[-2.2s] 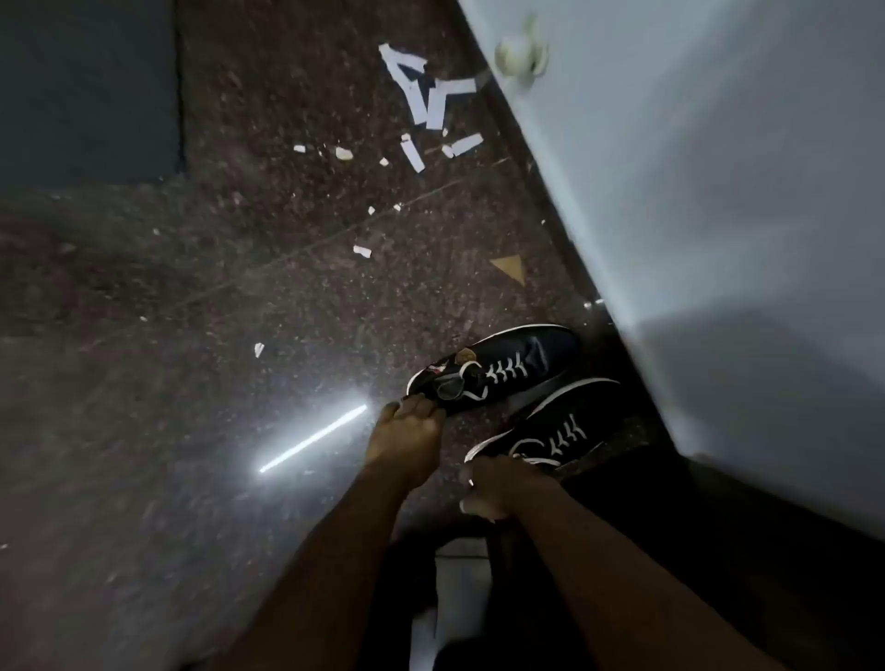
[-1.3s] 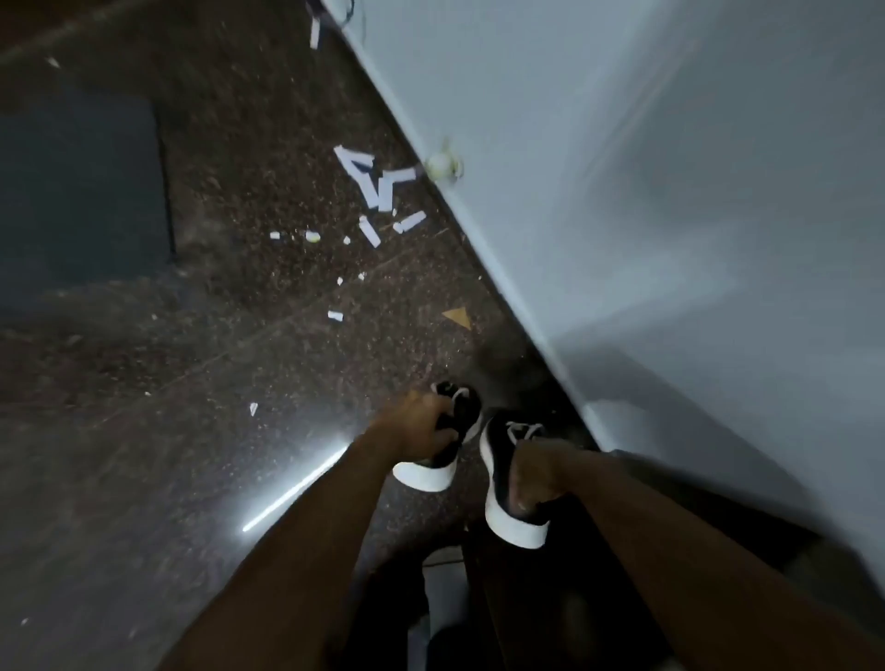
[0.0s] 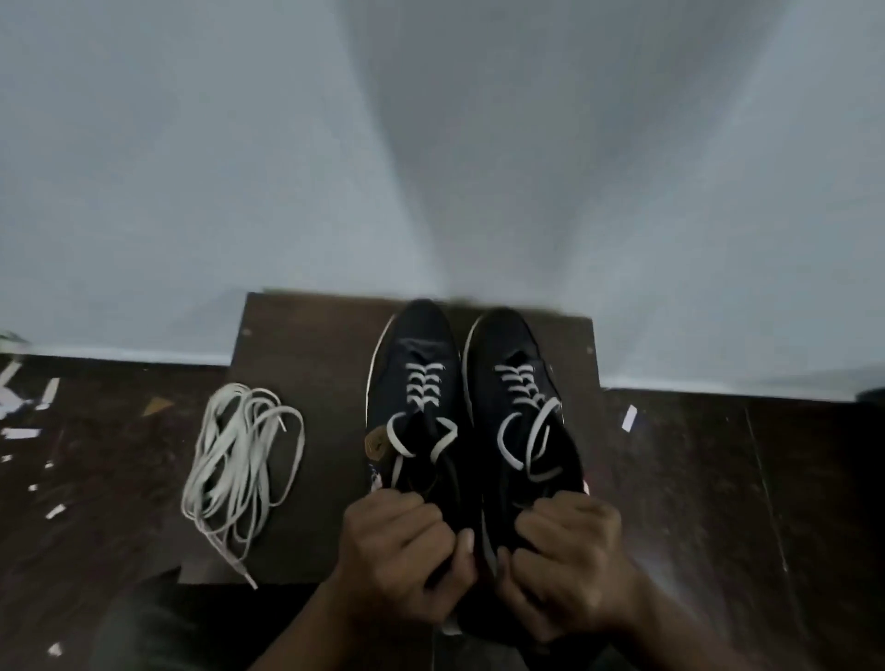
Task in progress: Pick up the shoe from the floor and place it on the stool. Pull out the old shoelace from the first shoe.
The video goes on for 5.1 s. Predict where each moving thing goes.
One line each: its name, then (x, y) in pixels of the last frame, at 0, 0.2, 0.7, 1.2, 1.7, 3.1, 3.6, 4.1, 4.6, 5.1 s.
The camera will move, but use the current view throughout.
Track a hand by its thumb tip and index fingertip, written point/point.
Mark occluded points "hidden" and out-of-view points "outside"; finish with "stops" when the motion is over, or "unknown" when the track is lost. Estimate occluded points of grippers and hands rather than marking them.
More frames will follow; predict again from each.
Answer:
black sneaker with white sole: (418, 422) (420, 443) (428, 514) (430, 524) (425, 507) (424, 505) (425, 493) (419, 509) (389, 556) (390, 554)
black sneaker with white sole: (520, 429) (511, 448) (519, 484) (520, 514) stops
white shoelace: (423, 394) (426, 424) (433, 486) (430, 476) (427, 453) (426, 453) (440, 516) (427, 474) (383, 501) (393, 495)
left hand: (466, 517)/(428, 555) (465, 536)/(433, 561) (460, 553)/(437, 592) (402, 498)/(407, 519) (411, 476)/(403, 505) (417, 477)/(413, 489) (395, 468)/(403, 486) (393, 494)/(394, 496) (345, 540)/(352, 563) (396, 509)/(389, 494)
right hand: (494, 536)/(541, 572) (479, 578)/(511, 601) (484, 596)/(507, 605) (502, 586)/(492, 558) (450, 493)/(445, 458) (483, 508)/(477, 491) (533, 451)/(521, 466) (490, 391)/(498, 347) (431, 534)/(438, 508) (417, 525)/(422, 503)

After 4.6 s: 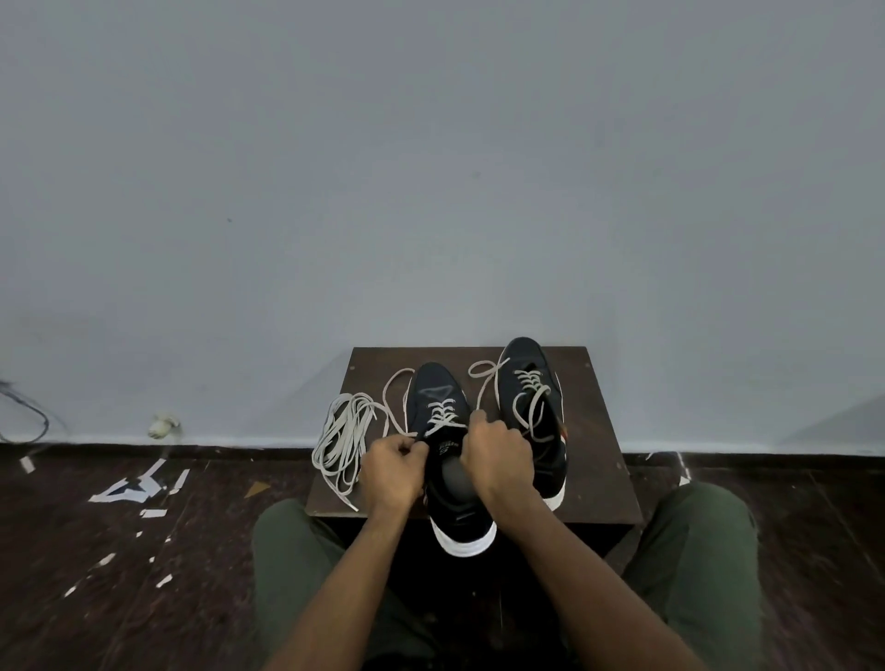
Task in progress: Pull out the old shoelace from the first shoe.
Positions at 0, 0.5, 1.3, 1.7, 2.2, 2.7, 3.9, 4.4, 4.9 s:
black sneaker with white sole: (531, 419) (531, 419) (531, 419) (531, 419) (531, 419) (531, 419) (531, 419) (531, 419) (553, 402)
white shoelace: (442, 415) (449, 412) (450, 415) (440, 412) (452, 410) (452, 415) (449, 410) (448, 404) (462, 407)
left hand: (419, 445)/(424, 462) (451, 419)/(446, 416) (446, 449)/(441, 441) (389, 399)/(391, 407) (443, 426)/(437, 427) (445, 432)/(447, 411) (444, 420)/(437, 421) (440, 427)/(430, 399) (444, 432)/(440, 408)
right hand: (474, 434)/(478, 426) (465, 432)/(469, 432) (462, 443)/(463, 439) (463, 438)/(463, 437) (465, 438)/(464, 438) (465, 438)/(464, 437) (467, 438)/(464, 437) (468, 425)/(476, 424) (539, 441)/(549, 397)

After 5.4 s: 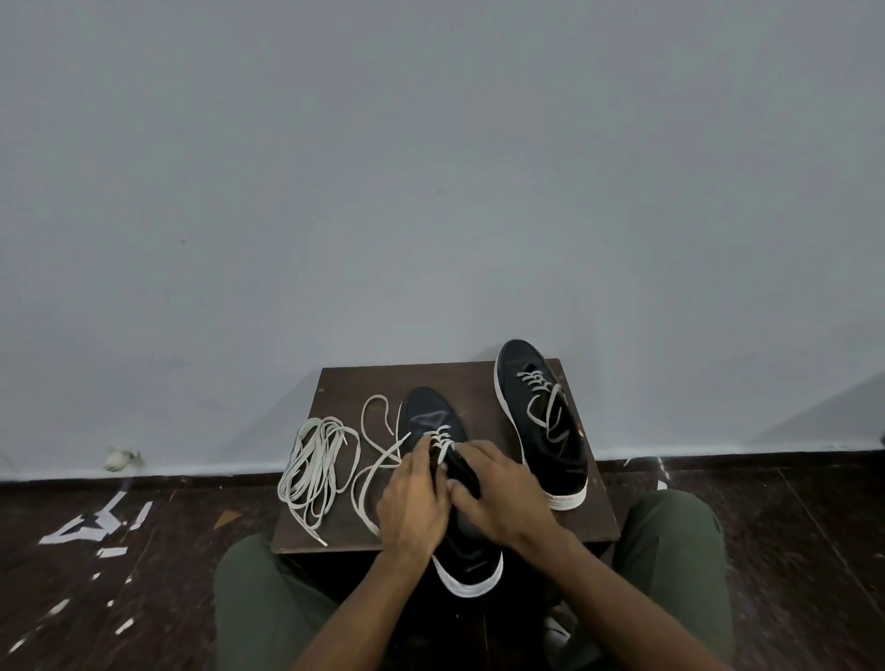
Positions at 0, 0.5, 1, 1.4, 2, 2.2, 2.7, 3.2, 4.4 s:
white shoelace: (438, 440) (435, 439) (421, 458) (423, 453) (424, 449) (423, 446) (432, 443) (433, 440) (434, 432)
left hand: (439, 463)/(428, 433) (433, 470)/(427, 483) (422, 467)/(423, 495) (423, 468)/(419, 498) (423, 466)/(415, 501) (426, 467)/(422, 498) (432, 463)/(430, 432) (406, 441)/(406, 442) (376, 367)/(380, 374)
right hand: (453, 479)/(453, 449) (438, 453)/(442, 444) (441, 470)/(441, 457) (489, 372)/(494, 357) (506, 329)/(503, 339) (461, 404)/(468, 377) (477, 454)/(473, 450) (474, 456)/(472, 455) (475, 457)/(470, 460)

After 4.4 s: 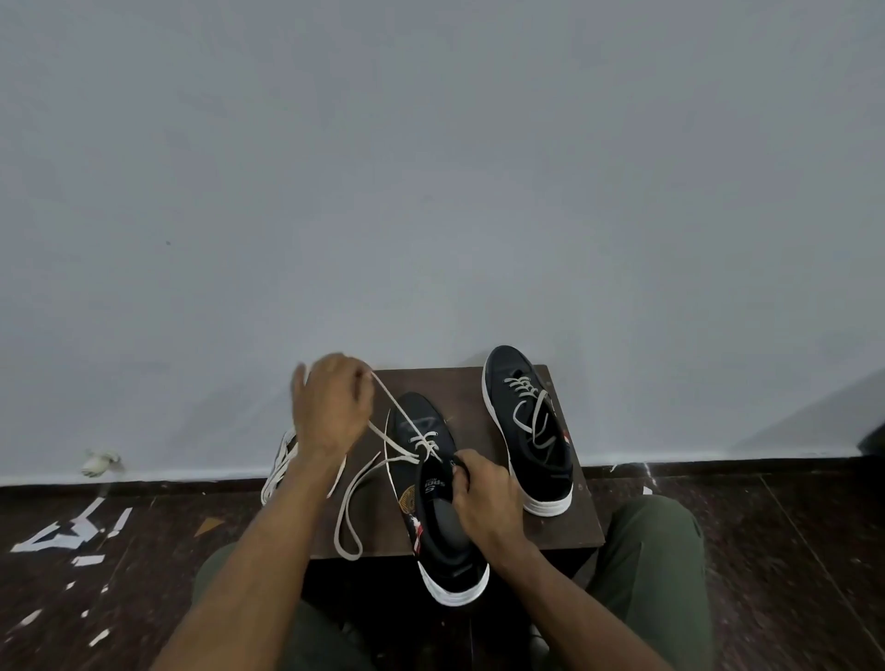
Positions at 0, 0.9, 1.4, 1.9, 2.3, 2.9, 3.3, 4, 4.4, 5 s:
white shoelace: (419, 439) (417, 444) (422, 446) (425, 444) (412, 452) (407, 459) (423, 442) stops
left hand: (363, 373)/(367, 379) (374, 382)/(380, 383) (414, 460)/(407, 469) (411, 466)/(409, 484) (409, 466)/(404, 481) (409, 467)/(406, 481) (409, 466)/(405, 486) (412, 466)/(405, 492) (418, 457)/(411, 440) (396, 436)/(402, 448)
right hand: (461, 464)/(456, 466) (460, 465)/(456, 463) (453, 472)/(432, 442) (465, 432)/(467, 434) (413, 443)/(421, 454) (425, 460)/(427, 443) (439, 424)/(436, 393) (454, 382)/(465, 367) (459, 455)/(453, 447) (464, 456)/(458, 452)

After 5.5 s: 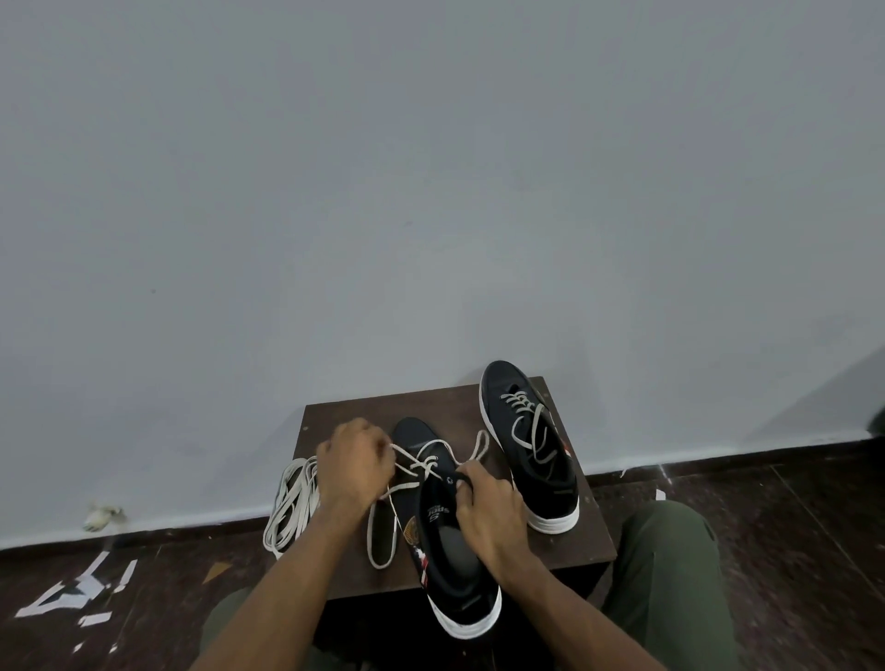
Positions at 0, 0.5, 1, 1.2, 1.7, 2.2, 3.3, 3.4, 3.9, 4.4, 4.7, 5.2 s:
left hand: (384, 441)/(388, 445) (391, 429)/(391, 434) (414, 473)/(415, 471) (330, 387)/(339, 383) (411, 461)/(411, 462) (418, 454)/(404, 436) (413, 488)/(411, 506) stops
right hand: (463, 480)/(459, 474) (463, 479)/(459, 472) (462, 480)/(458, 473) (462, 479)/(459, 476) (463, 479)/(461, 474) (462, 480)/(459, 474) (430, 462)/(427, 441) (423, 479)/(418, 455) (431, 430)/(427, 402) (463, 363)/(462, 366) (421, 484)/(416, 455) (451, 401)/(458, 388)

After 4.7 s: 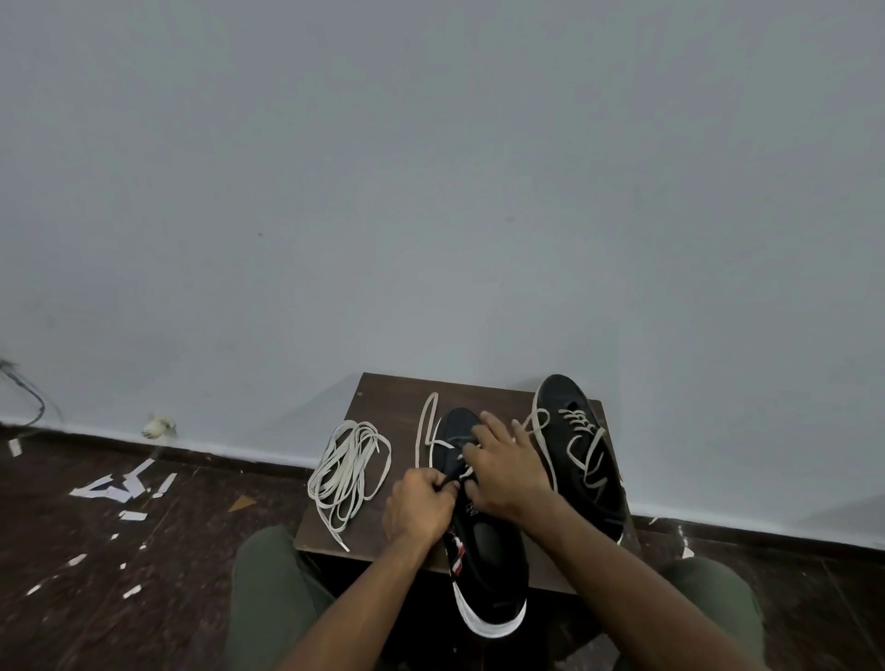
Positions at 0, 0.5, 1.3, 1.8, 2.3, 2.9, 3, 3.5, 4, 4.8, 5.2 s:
white shoelace: (459, 458) (476, 451) (491, 444) (481, 452) (477, 450) (474, 448) (465, 445) (478, 452) (456, 454) (446, 451) (452, 441)
left hand: (458, 478)/(450, 495) (458, 477)/(450, 491) (474, 444)/(467, 439) (474, 447)/(475, 442) (470, 427)/(467, 426) (452, 393)/(438, 397) (415, 376)/(407, 385) (468, 430)/(468, 432) (456, 381)/(454, 364) (446, 371)/(447, 378) (459, 462)/(449, 467)
right hand: (467, 475)/(466, 446) (517, 403)/(524, 391) (515, 468)/(506, 469) (517, 469)/(509, 472) (517, 471)/(510, 477) (519, 471)/(511, 476) (519, 471)/(510, 476) (517, 471)/(510, 477) (517, 472)/(509, 476) (515, 473)/(509, 477) (509, 476)/(499, 454)

